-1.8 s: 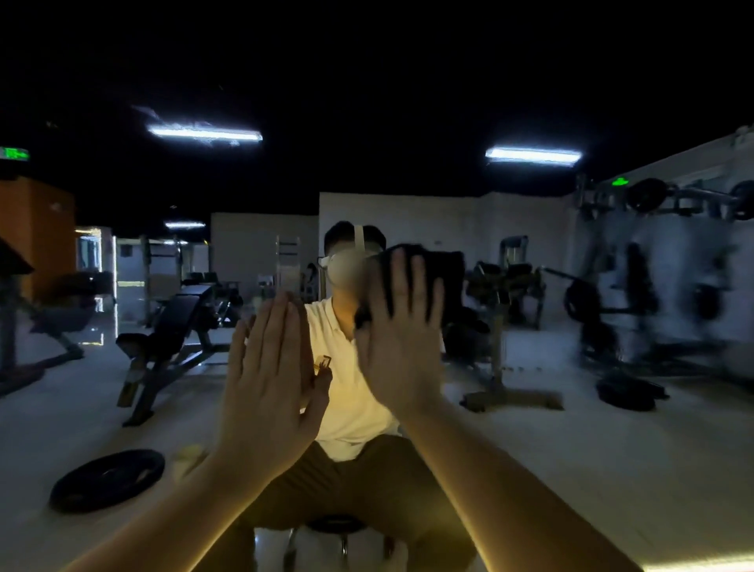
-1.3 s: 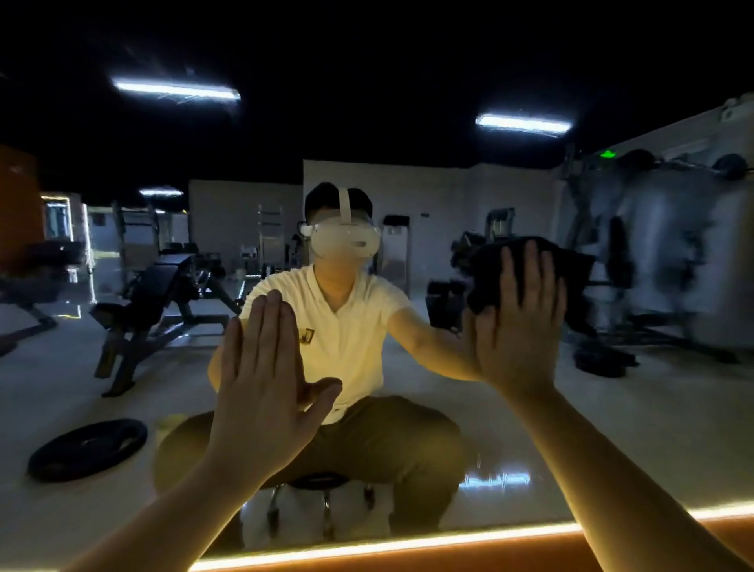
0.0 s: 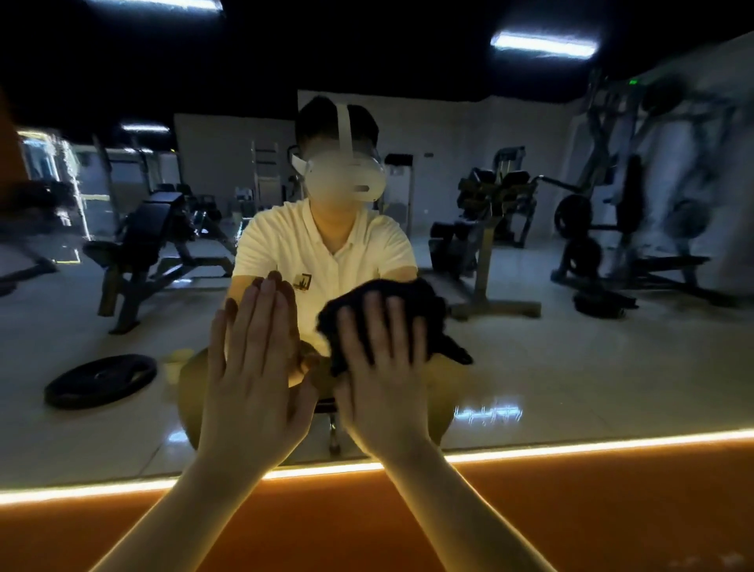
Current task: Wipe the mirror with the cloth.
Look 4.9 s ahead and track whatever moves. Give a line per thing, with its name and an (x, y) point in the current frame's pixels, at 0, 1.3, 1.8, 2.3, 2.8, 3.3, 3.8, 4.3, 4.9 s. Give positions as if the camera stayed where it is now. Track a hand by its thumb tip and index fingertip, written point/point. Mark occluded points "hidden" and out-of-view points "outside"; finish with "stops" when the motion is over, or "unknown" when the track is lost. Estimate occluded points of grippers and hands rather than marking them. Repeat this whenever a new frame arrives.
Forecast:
black cloth: (384, 321) (530, 353) (354, 433) (516, 403) (438, 443) (525, 422) (584, 351) (489, 276) (360, 109)
left hand: (313, 357)/(274, 296) (311, 395)/(288, 330) (300, 400)/(290, 334) (311, 394)/(290, 331) (325, 401)/(308, 334) (371, 416)/(369, 350) (386, 402)/(390, 343) (344, 354)/(330, 283) (196, 239)/(134, 136)
right hand: (340, 359)/(352, 305) (507, 374)/(523, 332) (341, 475)/(322, 432) (499, 428)/(503, 408) (429, 478)/(425, 462) (498, 447)/(500, 430) (596, 367)/(610, 345) (489, 290)/(517, 255) (354, 138)/(380, 79)

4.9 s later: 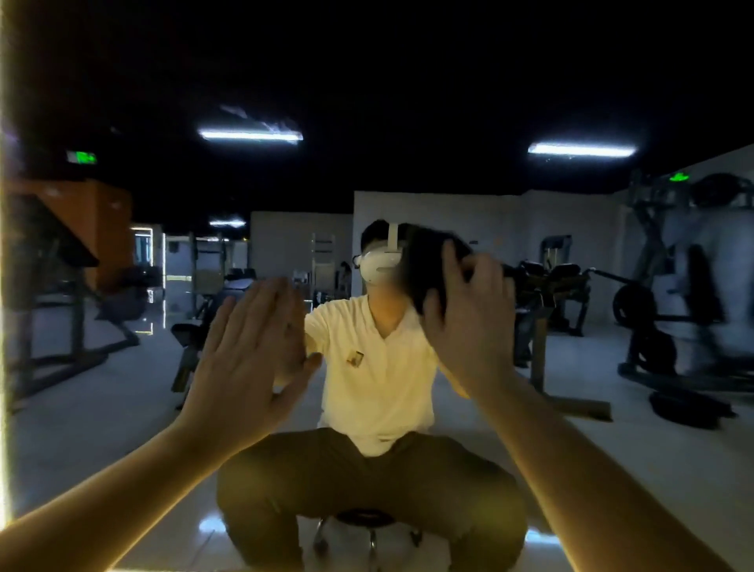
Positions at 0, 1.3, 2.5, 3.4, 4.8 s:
black cloth: (438, 267) outside hidden hidden hidden
left hand: (315, 361)/(285, 291) outside unknown
right hand: (434, 287)/(454, 246) outside unknown

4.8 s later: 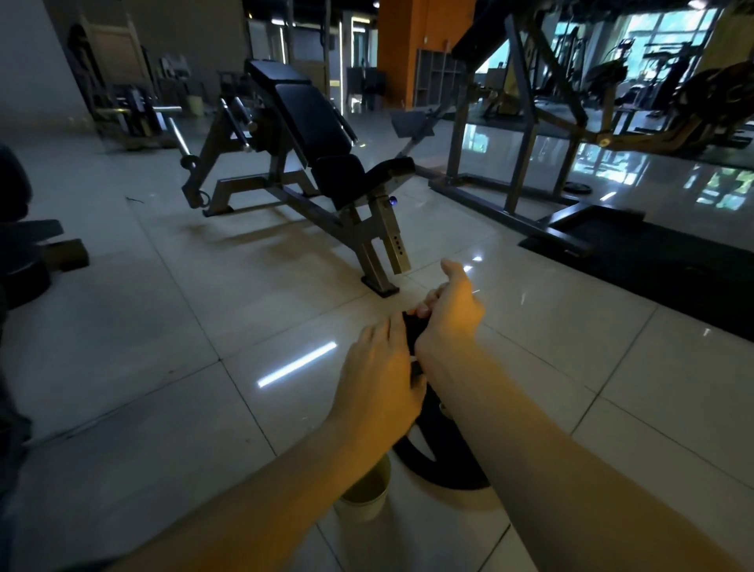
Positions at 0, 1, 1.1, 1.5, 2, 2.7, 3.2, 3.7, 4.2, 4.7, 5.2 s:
black cloth: (413, 333) (367, 337) (368, 338) (369, 339) (365, 351) (367, 348) (364, 344) (366, 348) (372, 345) (366, 347) (367, 352)
left hand: (426, 362)/(409, 316) (377, 362)/(363, 359) (380, 363)/(365, 359) (380, 369)/(361, 358) (364, 367)/(364, 375) (370, 367)/(365, 367) (377, 370)/(361, 365) (383, 372)/(372, 372) (381, 357)/(380, 361) (370, 368)/(363, 366) (381, 378)/(363, 373)
right hand: (438, 265)/(436, 285) (348, 278)/(366, 305) (347, 281)/(366, 306) (342, 288)/(365, 309) (382, 295)/(374, 314) (352, 296)/(367, 314) (339, 294)/(361, 313) (344, 299)/(359, 315) (379, 292)/(370, 303) (345, 295)/(363, 315) (342, 303)/(365, 321)

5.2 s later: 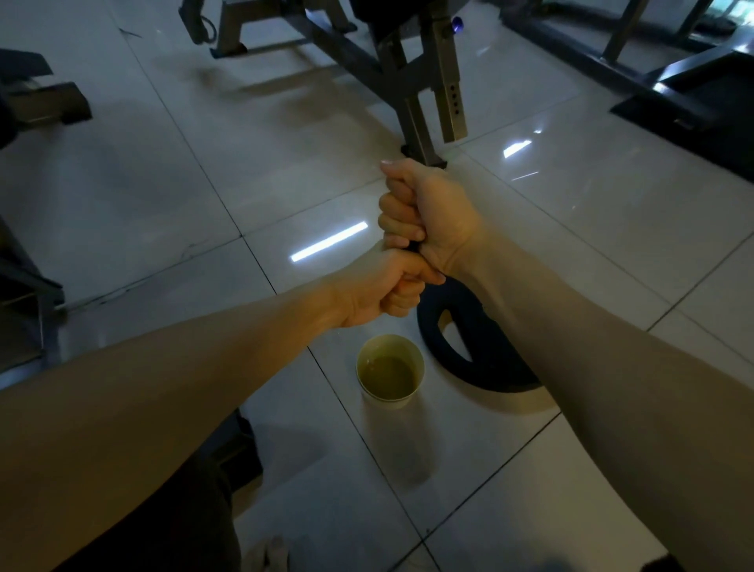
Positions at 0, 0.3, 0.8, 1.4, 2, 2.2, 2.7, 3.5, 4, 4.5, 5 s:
black cloth: (413, 246) (415, 243) (438, 244) (675, 304) hidden hidden hidden hidden hidden hidden hidden
left hand: (428, 280)/(406, 274) (428, 277)/(405, 270) (446, 276)/(443, 271) (625, 344)/(632, 275) unknown
right hand: (381, 172)/(415, 201) (383, 170)/(416, 200) (447, 170)/(445, 199) (693, 328)/(696, 293) unknown

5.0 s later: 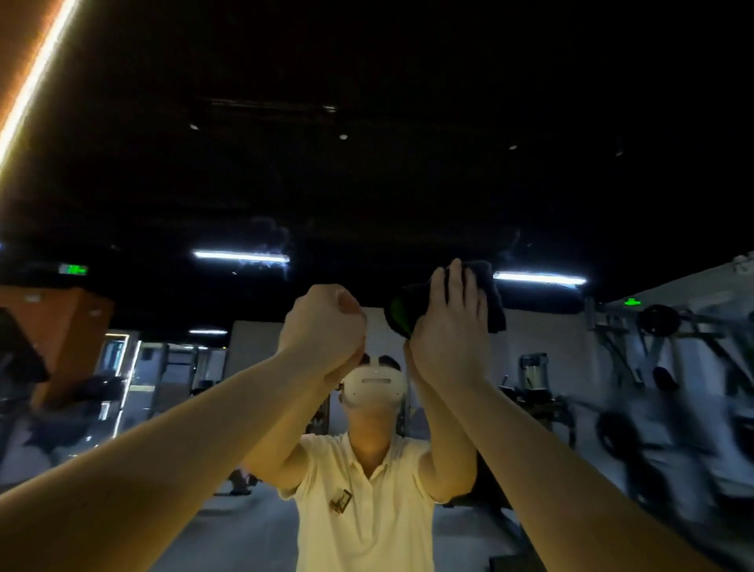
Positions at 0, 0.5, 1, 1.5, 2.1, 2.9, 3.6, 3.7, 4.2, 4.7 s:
black cloth: (445, 302) (380, 269) (658, 316) (451, 355) (702, 401) (587, 432) (482, 485) (483, 516) (684, 543) (412, 466)
left hand: (352, 312)/(364, 316) (330, 325)/(323, 312) (467, 361)/(416, 297) (407, 426)/(387, 384) (506, 447)/(449, 379) (491, 521)/(423, 454) outside/(395, 516) outside/(397, 526) outside/(426, 536) outside
right hand: (416, 315)/(443, 268) (350, 298)/(361, 246) (623, 309)/(670, 283) (424, 395)/(432, 333) (664, 383)/(706, 355) (562, 449)/(569, 394) (457, 512)/(456, 450) (461, 548)/(450, 485) (665, 542)/(690, 497) (384, 507)/(378, 443)

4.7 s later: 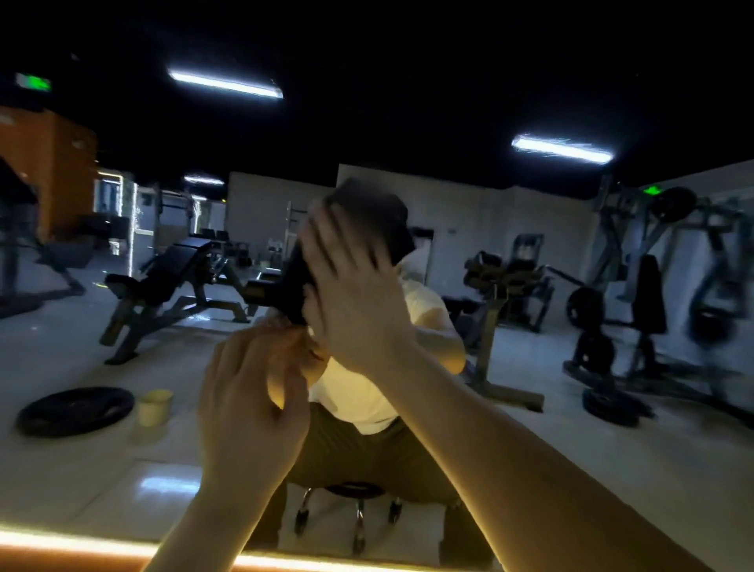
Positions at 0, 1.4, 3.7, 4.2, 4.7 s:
black cloth: (348, 248) (426, 414) (549, 550) (595, 544) (641, 537)
left hand: (288, 364)/(288, 338) (372, 490)/(333, 412) (467, 530)/(460, 458) unknown
right hand: (310, 281)/(312, 222) (407, 436)/(405, 387) outside/(532, 568) unknown

